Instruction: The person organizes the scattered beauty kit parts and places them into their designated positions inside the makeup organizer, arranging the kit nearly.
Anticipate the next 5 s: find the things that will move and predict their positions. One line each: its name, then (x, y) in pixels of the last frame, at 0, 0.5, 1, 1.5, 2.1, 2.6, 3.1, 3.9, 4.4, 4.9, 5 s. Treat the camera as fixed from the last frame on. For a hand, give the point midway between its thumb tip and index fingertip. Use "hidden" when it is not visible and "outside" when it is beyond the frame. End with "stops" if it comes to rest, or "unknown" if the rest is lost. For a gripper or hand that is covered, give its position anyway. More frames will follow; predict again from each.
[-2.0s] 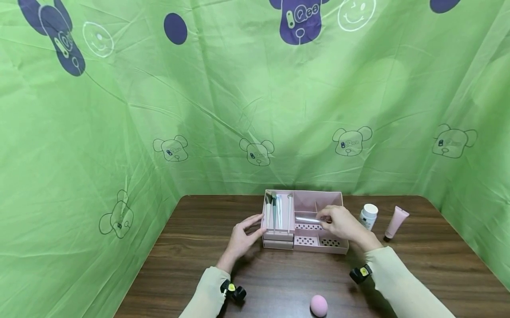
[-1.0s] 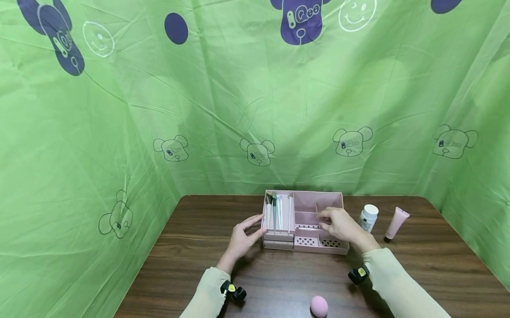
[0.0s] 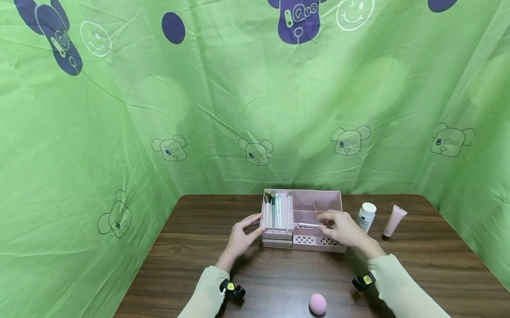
pink makeup sponge: (318, 304) (318, 304) (318, 304) (318, 304) (318, 304) (318, 304) (318, 306) (317, 305) (312, 290) (308, 272) (307, 267)
right hand: (318, 225) (316, 236) (315, 249) (313, 261) (311, 285) (311, 302) (315, 314) (314, 312) (309, 297) (304, 276) (303, 271)

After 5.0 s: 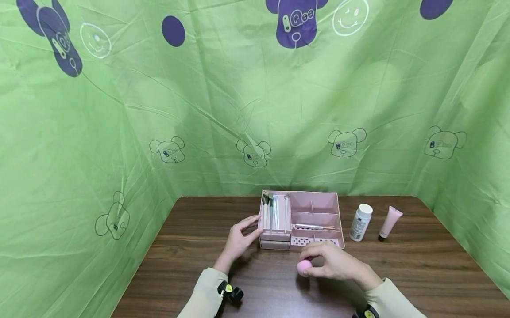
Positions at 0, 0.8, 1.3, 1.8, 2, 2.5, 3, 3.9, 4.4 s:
pink makeup sponge: (304, 268) (301, 244) (300, 234) (300, 233) (300, 235) stops
right hand: (301, 271) (298, 244) (297, 235) (297, 234) (297, 235) (296, 238) (295, 240) (298, 236) (305, 226)

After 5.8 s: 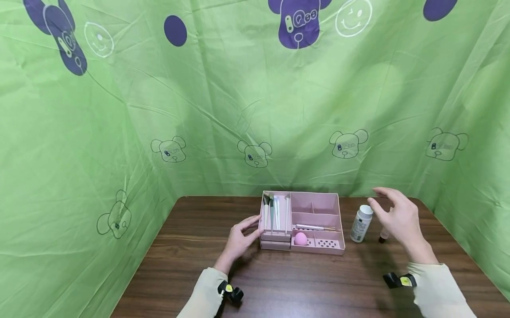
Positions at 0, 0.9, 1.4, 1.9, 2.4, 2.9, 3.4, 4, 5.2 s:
pink tube with black cap: (385, 233) (385, 233) (385, 233) (389, 224) (390, 224) (390, 225) (393, 221) (387, 206) (342, 188)
right hand: (374, 196) (393, 199) (394, 207) (395, 212) (396, 219) (393, 228) (395, 223) (388, 208) (341, 190)

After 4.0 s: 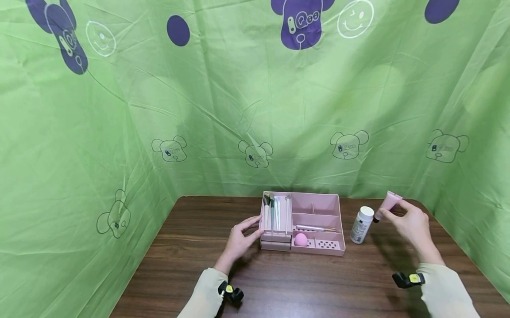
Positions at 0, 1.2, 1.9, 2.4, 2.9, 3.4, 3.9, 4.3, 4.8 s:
pink tube with black cap: (387, 206) (343, 188) (314, 189) (303, 195) (302, 200) (301, 203) stops
right hand: (389, 209) (342, 190) (312, 192) (302, 197) (301, 204) (300, 200) (300, 200) (302, 201) (309, 199)

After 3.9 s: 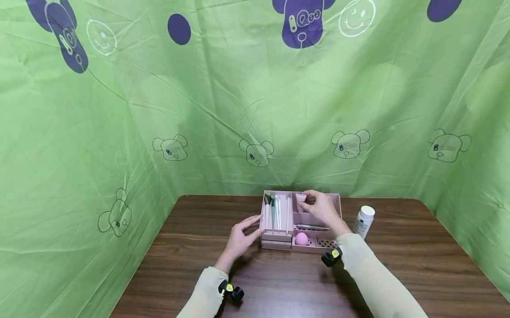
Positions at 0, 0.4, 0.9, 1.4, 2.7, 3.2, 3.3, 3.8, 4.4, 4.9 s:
right hand: (300, 200) (302, 201) (310, 199) (323, 196) (358, 198) (365, 203) (366, 203) (366, 211) (366, 218) (366, 217)

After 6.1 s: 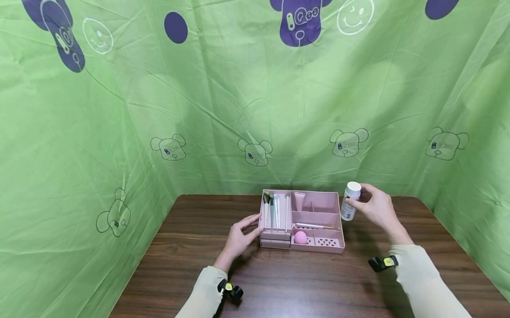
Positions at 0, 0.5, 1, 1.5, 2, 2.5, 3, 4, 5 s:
white bottle: (350, 201) (348, 196) (337, 193) (329, 193) (323, 196) (323, 195) (321, 195) (321, 200) (322, 200)
right hand: (352, 194) (349, 189) (339, 186) (331, 187) (325, 191) (324, 189) (324, 189) (323, 194) (336, 192)

